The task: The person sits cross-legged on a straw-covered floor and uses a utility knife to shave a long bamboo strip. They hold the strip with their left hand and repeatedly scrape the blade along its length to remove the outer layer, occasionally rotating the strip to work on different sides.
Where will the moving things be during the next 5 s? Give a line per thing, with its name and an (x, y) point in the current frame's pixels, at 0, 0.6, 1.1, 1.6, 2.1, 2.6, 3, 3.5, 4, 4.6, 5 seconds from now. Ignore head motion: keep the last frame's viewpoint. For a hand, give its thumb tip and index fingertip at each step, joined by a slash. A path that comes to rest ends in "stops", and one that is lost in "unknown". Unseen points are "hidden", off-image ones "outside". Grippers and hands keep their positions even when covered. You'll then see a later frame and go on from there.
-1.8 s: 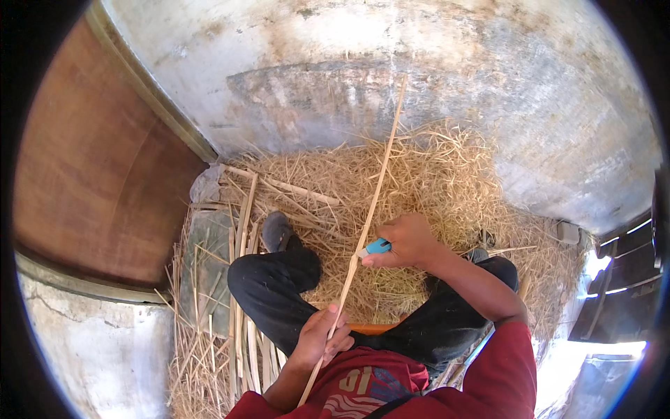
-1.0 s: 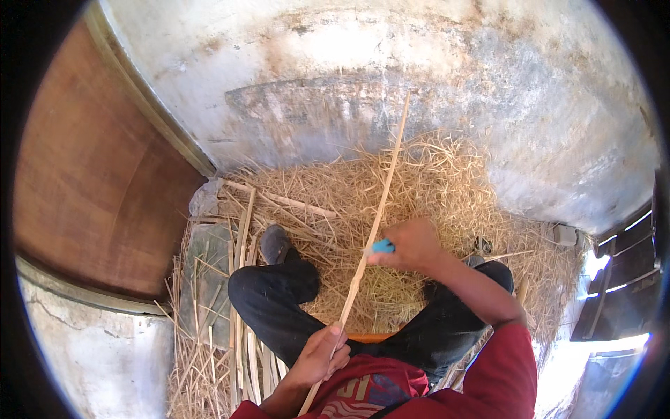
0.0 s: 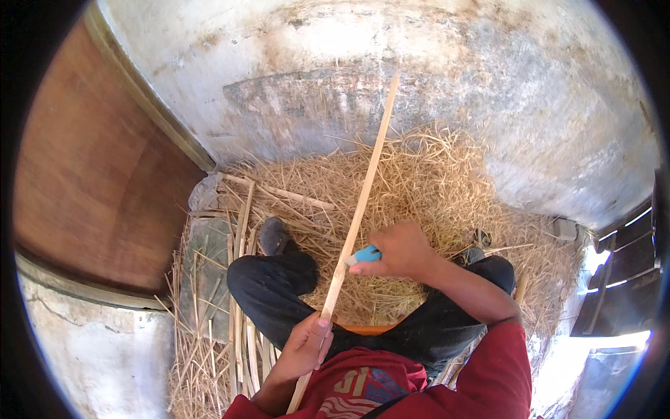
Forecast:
long pale bamboo strip: (344, 259) (353, 255) (362, 261) (393, 279) (354, 258) (353, 256) (371, 266) (351, 269) (352, 258) (363, 262) (385, 287)
blue utility knife: (368, 255) (386, 212) (400, 200) (392, 220) (382, 240) (389, 205) (434, 145) (439, 173) (380, 225) (419, 162) (401, 198)
left hand: (322, 318)/(326, 337) (329, 328)/(333, 342) (333, 340)/(337, 351) (340, 367)/(340, 380) (332, 330)/(334, 342) (329, 334)/(330, 342) (332, 361)/(332, 365) (326, 352)/(331, 352) (333, 333)/(337, 330) (333, 351)/(334, 348) (333, 384)/(334, 368)
right hand: (356, 272)/(383, 250) (366, 231)/(394, 220) (384, 218)/(414, 197) (487, 133)/(493, 158) (369, 253)/(397, 235) (371, 219)/(404, 205) (414, 146)/(431, 153) (419, 168)/(431, 181) (365, 247)/(395, 232) (401, 167)/(428, 171) (476, 125)/(480, 149)

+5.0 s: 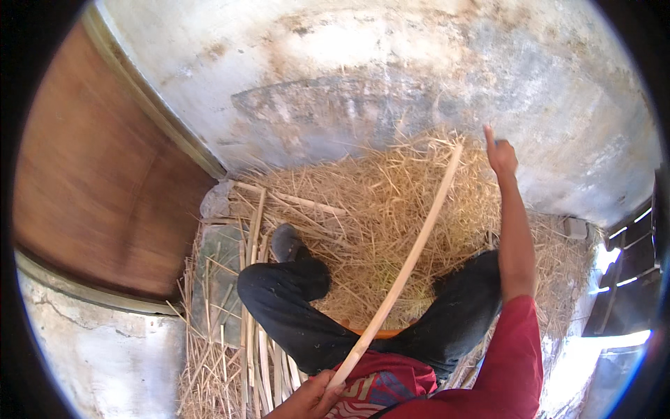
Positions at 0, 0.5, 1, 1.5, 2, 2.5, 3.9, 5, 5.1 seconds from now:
long pale bamboo strip: (395, 291) (361, 255) (368, 268) (368, 261) (398, 292) (353, 261) (343, 263) (399, 293) (399, 294)
blue utility knife: (409, 204) (381, 257) (402, 202) (396, 231) (386, 240) (376, 248) (378, 218) hidden hidden
left hand: (342, 388)/(344, 372) (342, 336)/(338, 305) (350, 352)/(347, 320) (347, 352)/(338, 318) (347, 391)/(344, 358) (341, 342)/(330, 308) (336, 351)/(327, 315) (346, 387)/(345, 358) (345, 389)/(343, 359)
right hand: (482, 128)/(487, 152) (370, 268)/(401, 250) (383, 215)/(412, 209) (380, 244)/(405, 220) (490, 128)/(490, 153) (362, 266)/(394, 248) (363, 238)/(395, 213) (471, 127)/(473, 152) (480, 127)/(481, 154)

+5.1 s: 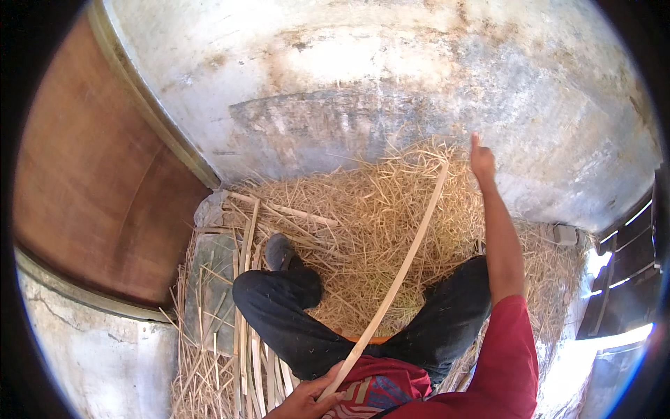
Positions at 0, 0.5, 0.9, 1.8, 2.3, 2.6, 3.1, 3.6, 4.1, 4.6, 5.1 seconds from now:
long pale bamboo strip: (389, 299) (355, 266) (357, 271) (375, 289) (352, 273) (347, 273) (364, 279) (341, 280) (361, 274) (346, 273) (346, 266)
blue utility knife: hidden (382, 258) (387, 224) (380, 232) (376, 236) (368, 240) (413, 176) (400, 197) (385, 222) (380, 223) (379, 217)
left hand: (340, 391)/(336, 363) (342, 344)/(334, 310) (339, 362)/(329, 329) (342, 377)/(337, 348) (335, 347)/(332, 321) (334, 348)/(328, 322) (342, 361)/(337, 336) (328, 356)/(323, 332) (343, 343)/(339, 321) (332, 340)/(328, 313) (335, 342)/(334, 314)
right hand: (465, 138)/(466, 163) (370, 270)/(394, 250) (374, 233)/(401, 222) (451, 159)/(460, 184) (360, 257)/(391, 243) (360, 248)/(389, 235) (398, 177)/(419, 185) (437, 169)/(445, 186) (368, 235)/(401, 233) (360, 239)/(389, 236) (369, 214)/(392, 207)

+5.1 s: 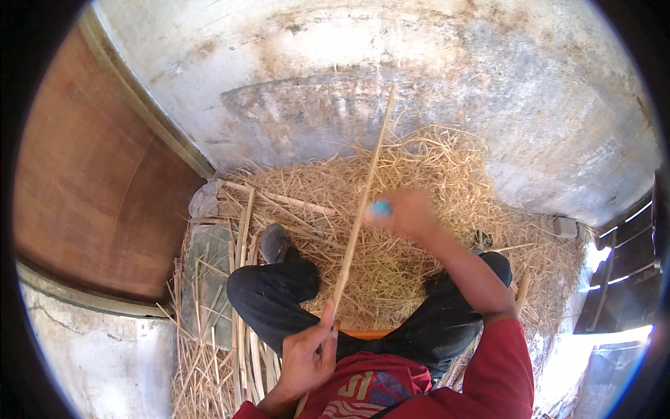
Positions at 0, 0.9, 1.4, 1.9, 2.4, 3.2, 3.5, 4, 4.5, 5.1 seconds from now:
long pale bamboo strip: (347, 262) (356, 276) (375, 282) (357, 259) (356, 261) (367, 265) (391, 284) (360, 261) (364, 276) (348, 278)
blue utility knife: (381, 208) (408, 175) (435, 158) (394, 231) (373, 249) (413, 160) (405, 182) (387, 225) (408, 182) (374, 231)
left hand: (335, 341)/(334, 313) (332, 357)/(329, 331) (343, 376)/(340, 352) (335, 343)/(334, 316) (341, 342)/(335, 314) (342, 358)/(338, 330) (342, 382)/(341, 357) (335, 338)/(338, 318) (339, 349)/(338, 327) (335, 348)/(332, 327)
right hand: (370, 206)/(395, 198) (377, 199)/(403, 202) (423, 148)/(442, 166) (382, 236)/(405, 230) (361, 256)/(390, 236) (398, 164)/(422, 174) (476, 141)/(482, 163) (371, 241)/(402, 230) (382, 192)/(409, 201) (363, 235)/(390, 227)

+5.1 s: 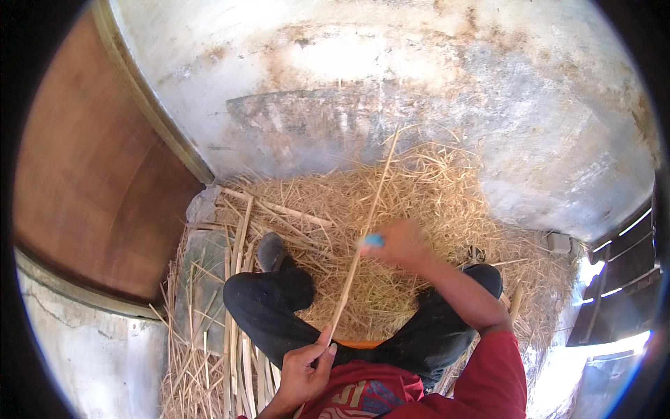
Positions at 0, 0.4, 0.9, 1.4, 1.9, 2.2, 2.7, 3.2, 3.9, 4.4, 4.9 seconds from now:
long pale bamboo strip: (348, 285) (355, 280) (353, 273) (351, 266) (374, 281) (397, 290) (355, 262) (359, 265) (351, 267) (368, 270) (381, 286)
blue utility knife: (374, 241) (387, 226) (425, 195) (369, 243) (434, 165) (418, 195) (377, 262) (380, 246) (373, 241) (420, 173) (449, 155)
left hand: (332, 352)/(330, 332) (333, 356)/(331, 334) (324, 353)/(328, 329) (331, 350)/(327, 321) (334, 380)/(333, 355) (336, 394)/(337, 377) (331, 346)/(325, 318) (338, 352)/(331, 322) (339, 335)/(336, 307) (342, 351)/(337, 323) (334, 381)/(333, 360)
right hand: (364, 245)/(389, 239) (374, 229)/(392, 217) (411, 192)/(426, 206) (359, 249)/(386, 236) (419, 161)/(436, 179) (462, 154)/(472, 178) (366, 271)/(393, 254) (368, 250)/(395, 241) (367, 242)/(391, 234) (394, 181)/(413, 192) (433, 149)/(447, 167)

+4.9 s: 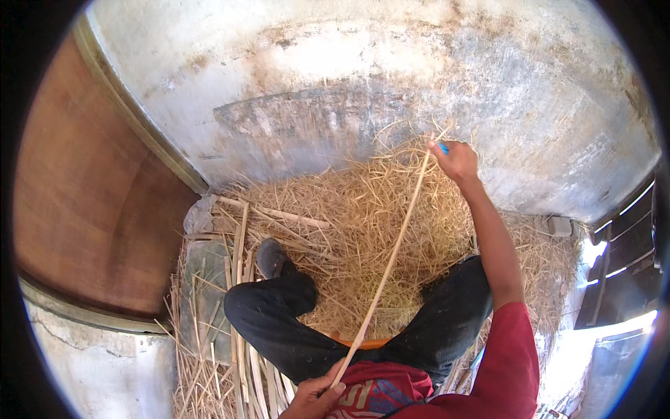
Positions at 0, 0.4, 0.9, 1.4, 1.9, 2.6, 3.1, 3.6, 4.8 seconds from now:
long pale bamboo strip: (381, 287) (350, 277) (350, 273) (359, 275) (409, 301) (343, 274) (344, 274) (351, 278) (327, 262)
blue utility knife: (443, 148) (413, 189) (371, 235) (395, 185) (385, 209) (369, 247) (366, 259) (394, 192) (438, 181)
left hand: (341, 385)/(338, 364) (330, 361)/(336, 339) (336, 351)/(333, 326) (337, 365)/(334, 339) (346, 397)/(351, 387) (323, 349)/(337, 333) (320, 351)/(338, 337) (324, 361)/(341, 345) (309, 348)/(323, 330)
right hand: (426, 142)/(441, 160) (398, 189)/(417, 204) (358, 249)/(384, 231) (374, 196)/(397, 195) (466, 132)/(471, 157) (354, 264)/(384, 248) (353, 270)/(377, 249) (372, 207)/(401, 204) (426, 165)/(431, 186)

